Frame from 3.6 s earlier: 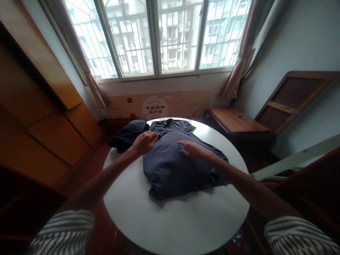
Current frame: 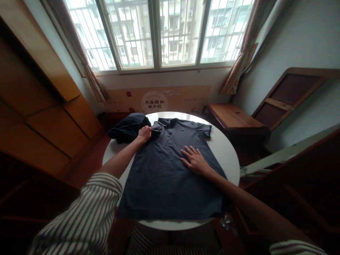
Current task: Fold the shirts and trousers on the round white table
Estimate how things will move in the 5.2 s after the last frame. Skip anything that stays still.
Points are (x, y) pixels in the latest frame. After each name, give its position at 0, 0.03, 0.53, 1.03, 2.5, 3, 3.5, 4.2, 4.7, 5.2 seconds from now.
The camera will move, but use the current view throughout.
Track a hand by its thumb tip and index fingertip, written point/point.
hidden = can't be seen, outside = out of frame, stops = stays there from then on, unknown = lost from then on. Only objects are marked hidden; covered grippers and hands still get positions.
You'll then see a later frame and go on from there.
left hand: (150, 130)/(150, 130) (148, 128)/(148, 128) (136, 125)/(138, 122) (151, 218)/(158, 205) (106, 208)/(119, 204) (155, 154)/(158, 155) (167, 132)/(165, 129) (164, 129)/(164, 126) stops
right hand: (182, 159)/(181, 150) (182, 159)/(181, 150) (181, 159)/(180, 150) (188, 218)/(182, 197) (254, 202)/(233, 195) (186, 151)/(184, 148) (173, 133)/(174, 129) (174, 128)/(174, 122) (176, 123)/(174, 121) (172, 125)/(169, 125)

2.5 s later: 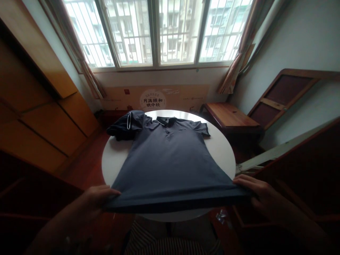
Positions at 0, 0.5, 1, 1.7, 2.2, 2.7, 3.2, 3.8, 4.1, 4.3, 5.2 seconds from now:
left hand: (107, 202)/(120, 198) (154, 151)/(157, 151) (166, 130)/(164, 127) (163, 126)/(163, 124) (163, 127)/(164, 126) (164, 127)/(164, 126) (164, 127)/(164, 126) (164, 127)/(165, 127) (157, 122)/(157, 119) (158, 123)/(156, 117) (162, 129)/(166, 125)
right hand: (249, 195)/(229, 188) (185, 147)/(183, 145) (172, 130)/(172, 127) (173, 126)/(173, 120) (175, 121)/(173, 119) (171, 123)/(169, 123) (170, 126)/(170, 126) (181, 125)/(179, 124) (186, 122)/(187, 118) (185, 123)/(184, 122) (184, 136)/(181, 129)

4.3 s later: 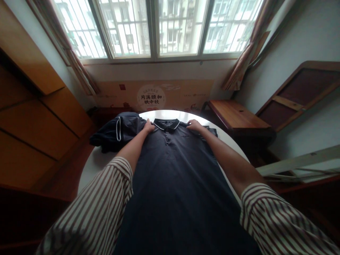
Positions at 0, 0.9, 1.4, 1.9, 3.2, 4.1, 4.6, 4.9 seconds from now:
navy polo shirt with white trim: (174, 177) (170, 168) (169, 166) (169, 172) stops
left hand: (156, 127)/(153, 119) (160, 136)/(165, 131) (121, 236)/(137, 228) (109, 250)/(117, 254) (92, 254)/outside (188, 196)/(191, 184) stops
right hand: (188, 128)/(187, 125) (187, 146)/(183, 137) (247, 237)/(225, 224) outside (258, 252)/(236, 235) (209, 126)/(210, 128) (208, 125)/(213, 127) (209, 123)/(212, 121)

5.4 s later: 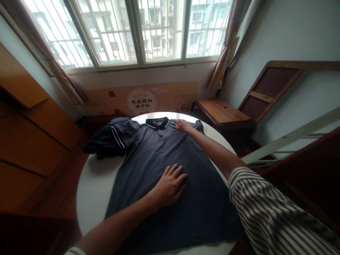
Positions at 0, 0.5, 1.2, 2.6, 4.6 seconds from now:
right hand: (177, 125)/(176, 124) (172, 120)/(174, 118) (171, 121)/(170, 119) unknown

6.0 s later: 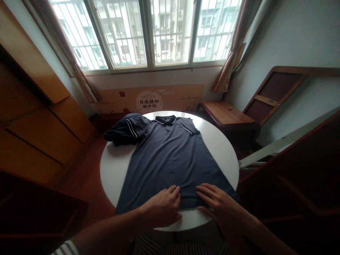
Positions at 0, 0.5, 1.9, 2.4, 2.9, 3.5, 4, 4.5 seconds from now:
left hand: (179, 211)/(181, 197) (167, 202)/(172, 197) (131, 170)/(130, 170) (134, 124)/(133, 119) (154, 126)/(154, 124) (153, 127)/(153, 126) (144, 120)/(143, 120) (142, 118)/(138, 117)
right hand: (200, 206)/(194, 196) (194, 202)/(187, 199) (203, 187)/(201, 186) (148, 166)/(146, 158) stops

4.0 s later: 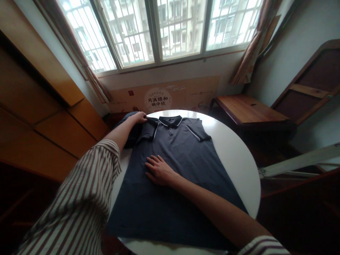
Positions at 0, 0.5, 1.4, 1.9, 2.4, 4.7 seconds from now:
navy polo shirt with white trim: (172, 170) (171, 171) (172, 168) (172, 168) (171, 167) (174, 198)
left hand: (146, 122)/(146, 121) (145, 119)/(141, 118) (149, 157)/(151, 155) (107, 227)/(121, 224) unknown
right hand: (146, 175)/(144, 166) (146, 175)/(145, 166) (148, 180)/(144, 170) (243, 249)/(221, 228) (267, 249)/(243, 238) (258, 211)/(249, 216)

